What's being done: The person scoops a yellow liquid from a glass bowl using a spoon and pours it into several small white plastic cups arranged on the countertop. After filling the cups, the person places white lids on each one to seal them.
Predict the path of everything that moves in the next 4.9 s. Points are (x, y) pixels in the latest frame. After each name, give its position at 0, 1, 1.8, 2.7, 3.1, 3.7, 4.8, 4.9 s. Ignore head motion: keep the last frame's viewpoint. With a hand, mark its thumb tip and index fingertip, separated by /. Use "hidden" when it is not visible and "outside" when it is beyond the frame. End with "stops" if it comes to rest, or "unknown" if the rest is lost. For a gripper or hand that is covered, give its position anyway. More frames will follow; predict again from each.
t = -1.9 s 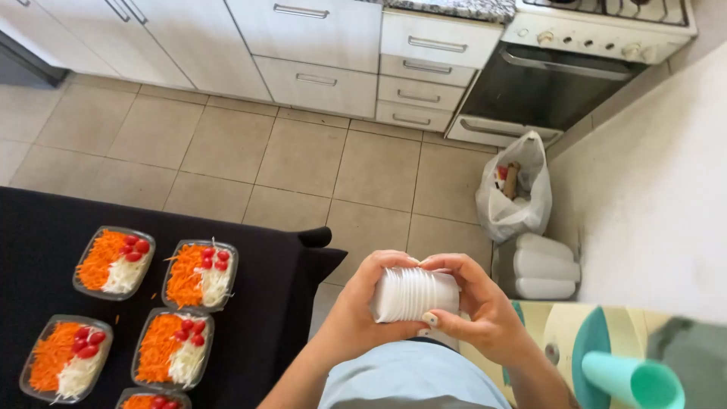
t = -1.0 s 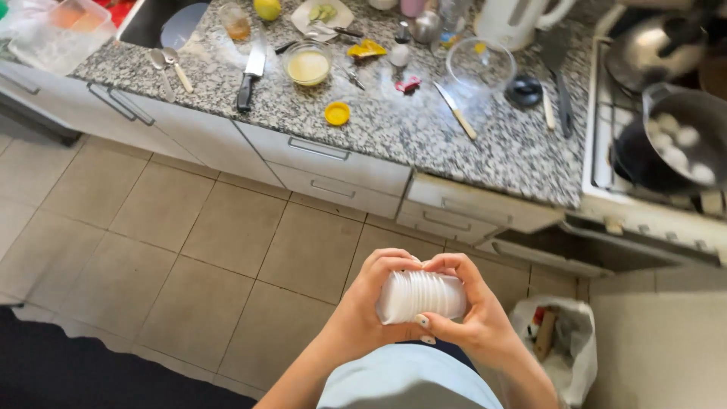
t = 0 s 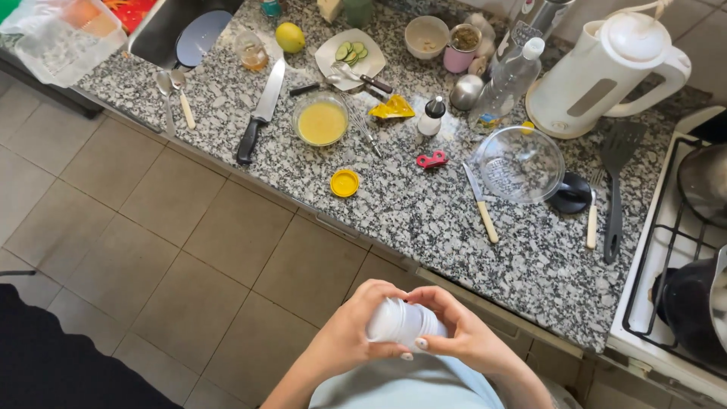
stack of white plastic lids: (389, 322) (344, 289) (452, 267) (462, 247) stops
stack of small white plastic cups: (432, 326) (421, 218) stops
stack of small white plastic cups: (412, 324) (365, 286) (532, 301) (523, 255) (476, 217) (463, 207) stops
white cutlery drawer: (500, 316) (500, 316) (500, 316) (500, 316) (500, 316) (500, 316) (470, 372) (471, 371)
left hand: (411, 355)/(404, 298) (371, 313)/(355, 268) (484, 283)/(468, 251) (471, 268)/(477, 225) (372, 331)/(355, 316) (343, 283)/(333, 308) (397, 335)/(401, 329) (397, 336)/(401, 329)
right hand: (415, 341)/(408, 301) (413, 256)/(433, 231) (527, 308)/(560, 283) (517, 266)/(545, 255) (476, 227)/(493, 216) (452, 320)/(458, 298) (490, 346)/(486, 338) (459, 324)/(460, 322)

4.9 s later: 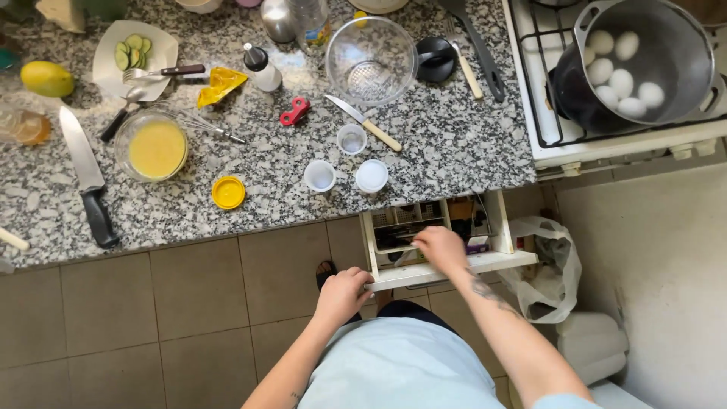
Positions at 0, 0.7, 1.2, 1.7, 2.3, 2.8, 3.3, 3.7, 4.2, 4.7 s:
small white plastic cup: hidden hidden hidden hidden hidden hidden hidden hidden (261, 150) (69, 205)
small black spoon: hidden (423, 232) (354, 298) (216, 341) (297, 164) (298, 156) (303, 148) (299, 148) (284, 130) (125, 142)
white cutlery drawer: (452, 269) (447, 234) (423, 207) (423, 207) (423, 207) (423, 207) hidden hidden hidden hidden
left hand: (368, 294)/(368, 285) (363, 257)/(361, 251) (357, 298)/(371, 286) (199, 369)/(205, 357) (211, 277)/(209, 255) (297, 188)/(291, 156) (300, 182)/(295, 150) (301, 183)/(295, 150) (260, 173)/(242, 130) (81, 220)/(57, 198)
right hand: (415, 243)/(415, 241) (415, 251)/(419, 255) (383, 294)/(364, 282) (239, 342)/(238, 344) (297, 204)/(306, 171) (297, 189)/(305, 159) (298, 179)/(312, 153) (295, 178)/(308, 155) (260, 170)/(282, 138) (143, 142)/(140, 140)

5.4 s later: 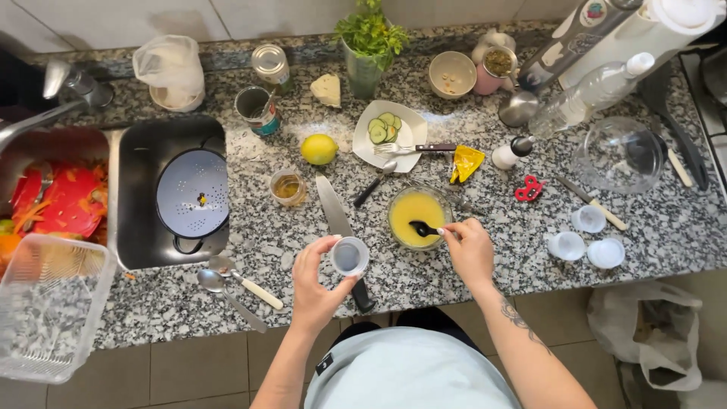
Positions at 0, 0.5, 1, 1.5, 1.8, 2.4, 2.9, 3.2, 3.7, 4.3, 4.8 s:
small white plastic cup: (349, 256) (359, 248) (391, 227) (423, 217) (426, 216) (398, 220) (379, 225) (378, 223) (405, 221) (422, 219) (424, 220)
small black spoon: (424, 229) (417, 232) (436, 222) (440, 215) (437, 217) (438, 213) (421, 229) (417, 225) (439, 211) (438, 218) (436, 216)
left hand: (355, 276)/(339, 241) (364, 268)/(347, 235) (394, 244)/(381, 215) (424, 234)/(413, 205) (427, 235)/(415, 205) (403, 237)/(386, 209) (385, 241)/(368, 214) (385, 240)/(366, 213) (409, 237)/(394, 210) (426, 238)/(413, 208) (430, 237)/(414, 207)
right hand: (443, 230)/(446, 232) (437, 233)/(438, 235) (454, 226)/(451, 227) (460, 215)/(458, 217) (458, 217)/(461, 220) (458, 216)/(460, 217) (438, 227)/(439, 231) (436, 225)/(434, 226) (459, 213)/(455, 216) (456, 219)/(461, 223) (461, 225)/(455, 225)

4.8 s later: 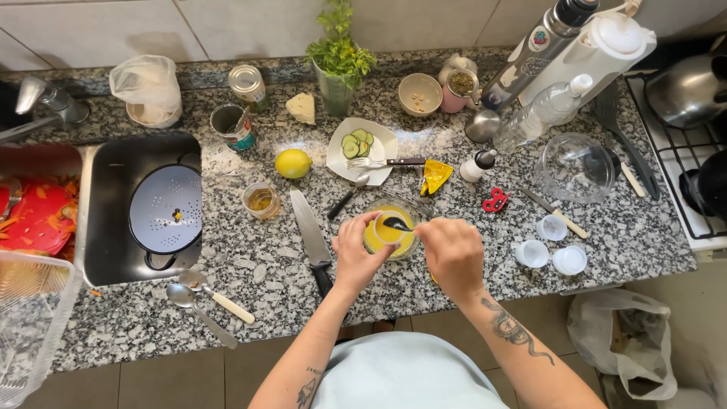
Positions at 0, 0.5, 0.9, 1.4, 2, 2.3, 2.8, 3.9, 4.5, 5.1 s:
small white plastic cup: (389, 228) (365, 224) (352, 229) (355, 228) (380, 229) (381, 229) (389, 234) (511, 266) hidden hidden
small black spoon: (398, 224) (412, 223) (395, 242) (397, 233) (392, 229) (389, 226) (402, 230) (611, 278) (600, 286) (602, 288)
left hand: (395, 245)/(379, 216) (374, 243)/(354, 214) (361, 246)/(341, 219) (361, 247)/(343, 218) (385, 246)/(370, 218) (387, 247)/(370, 217) (394, 250)/(381, 221) (513, 282)/(512, 253) (544, 270)/(562, 245) (550, 266)/(570, 238)
right hand: (421, 231)/(416, 232) (431, 233)/(431, 229) (414, 242)/(414, 244) (416, 242)/(413, 240) (415, 228)/(415, 230) (409, 235)/(410, 233) (421, 243)/(414, 241) (626, 296)/(621, 294) (616, 303)/(610, 302) (616, 305)/(611, 304)

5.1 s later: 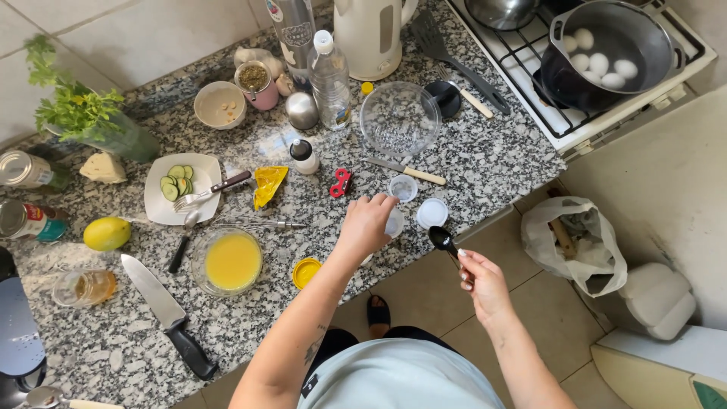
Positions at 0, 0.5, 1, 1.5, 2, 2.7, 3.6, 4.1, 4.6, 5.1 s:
small white plastic cup: hidden (320, 265) (176, 331) (44, 391) (83, 341) (162, 287) (144, 293) (127, 299) (138, 294) (173, 278)
small black spoon: (444, 241) (429, 225) (311, 206) (214, 265) (215, 280) (198, 267) (207, 259) (218, 278) (211, 264) (187, 271)
left hand: (385, 239)/(393, 203) (326, 279)/(329, 237) outside (52, 407)/(26, 369) (100, 356)/(59, 326) (180, 301)/(141, 274) (162, 306)/(121, 281) (145, 311)/(102, 291) (155, 304)/(114, 283) (189, 293)/(153, 266)
right hand: (459, 254)/(457, 253) (445, 239)/(445, 238) (331, 216)/(333, 220) (226, 261)/(234, 257) (226, 271)/(233, 272) (205, 263)/(219, 259) (223, 255)/(228, 256) (230, 272)/(239, 272) (223, 263)/(230, 262) (204, 262)/(213, 262)

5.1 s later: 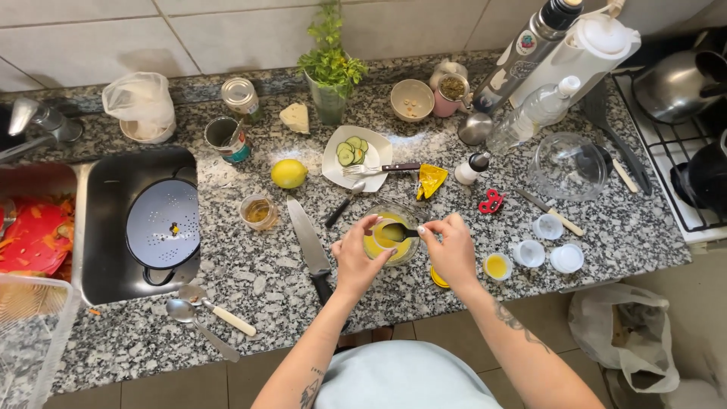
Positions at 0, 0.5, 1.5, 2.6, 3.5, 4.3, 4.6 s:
small white plastic cup: (387, 233) (385, 233) (354, 234) (387, 234) (464, 250) (514, 238) (508, 234)
small black spoon: (399, 232) (396, 229) (390, 243) (396, 234) (525, 270) (635, 298) (626, 300)
left hand: (394, 251)/(375, 217) (393, 250)/(372, 217) (364, 249)/(338, 219) (393, 253)/(375, 218) (470, 267)/(476, 227) (540, 247)/(558, 222) (537, 269)/(559, 250)
right hand: (421, 229)/(422, 231) (420, 230)/(423, 234) (407, 243)/(406, 245) (419, 233)/(421, 236) (543, 286)/(540, 282) (657, 316)/(646, 313) (649, 316)/(639, 314)

